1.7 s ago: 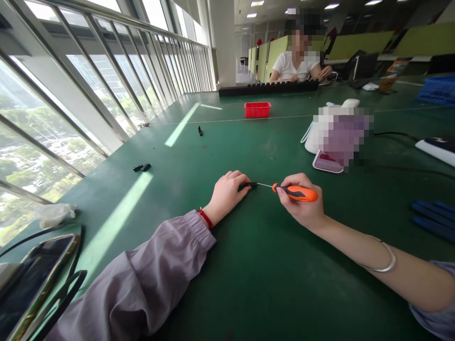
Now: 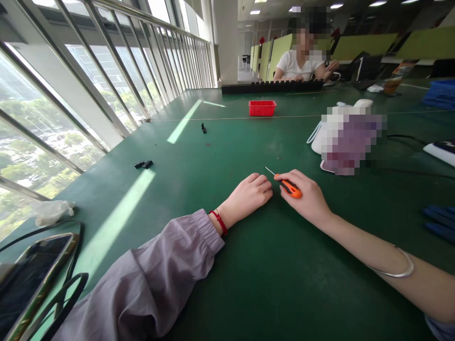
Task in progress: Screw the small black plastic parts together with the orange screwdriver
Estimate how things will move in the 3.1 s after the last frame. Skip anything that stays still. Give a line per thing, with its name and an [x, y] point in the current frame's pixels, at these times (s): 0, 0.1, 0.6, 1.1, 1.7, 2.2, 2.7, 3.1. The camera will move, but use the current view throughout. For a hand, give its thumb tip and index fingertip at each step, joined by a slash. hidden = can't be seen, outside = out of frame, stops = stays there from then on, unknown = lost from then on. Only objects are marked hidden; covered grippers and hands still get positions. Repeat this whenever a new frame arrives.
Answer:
smartphone in a pale pink case: [348, 147] [348, 147] [348, 147] [348, 147] [350, 144] [360, 147] [366, 124] [368, 131]
left hand: [269, 194]/[267, 196] [269, 194]/[267, 197] [256, 174]/[256, 176] [251, 179]/[253, 181] [248, 183]/[251, 184] stops
right hand: [282, 189]/[275, 181] [283, 190]/[274, 181] [282, 185]/[278, 177] [283, 185]/[278, 177] [327, 143]/[385, 121] [339, 151]/[382, 126] [348, 126]/[380, 103] [354, 133]/[376, 109]

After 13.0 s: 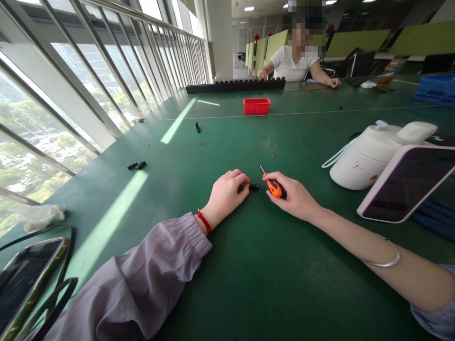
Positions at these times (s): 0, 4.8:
orange and black screwdriver: [272, 186] [314, 175]
right hand: [270, 196]/[264, 183] [288, 185]/[281, 176]

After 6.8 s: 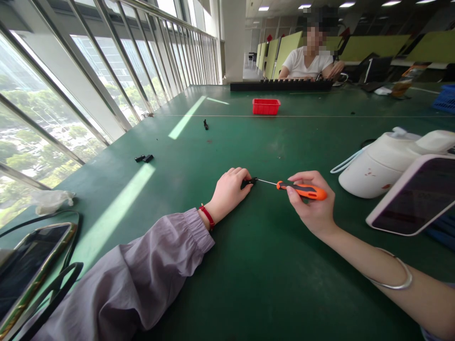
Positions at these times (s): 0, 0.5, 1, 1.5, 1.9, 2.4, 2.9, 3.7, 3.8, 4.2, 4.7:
orange and black screwdriver: [299, 189] [298, 190] [299, 199] [298, 199] [298, 198] [276, 189] [275, 193] [296, 193] [296, 195] [298, 193] [300, 192]
right hand: [287, 189]/[292, 185] [286, 193]/[293, 181] [286, 193]/[293, 179] [283, 195]/[286, 184] [283, 195]/[286, 186] [279, 190]/[279, 185] [272, 199]/[266, 190] [286, 194]/[287, 192] [287, 196]/[288, 194] [289, 193]/[290, 193] [289, 191]/[291, 191]

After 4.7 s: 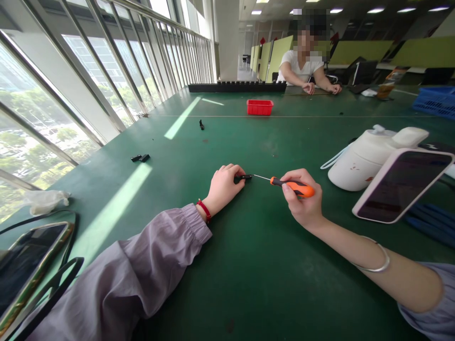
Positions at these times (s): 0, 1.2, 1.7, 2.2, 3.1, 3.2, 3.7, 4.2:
orange and black screwdriver: [291, 186] [290, 187] [291, 188] [291, 185] [290, 194] [292, 193] [289, 189] [291, 196]
right hand: [281, 185]/[283, 186] [282, 186]/[283, 186] [282, 187]/[283, 188] [281, 186]/[287, 176] [275, 190]/[280, 177] [274, 189]/[278, 182] [276, 188]/[281, 179] [275, 189]/[281, 176]

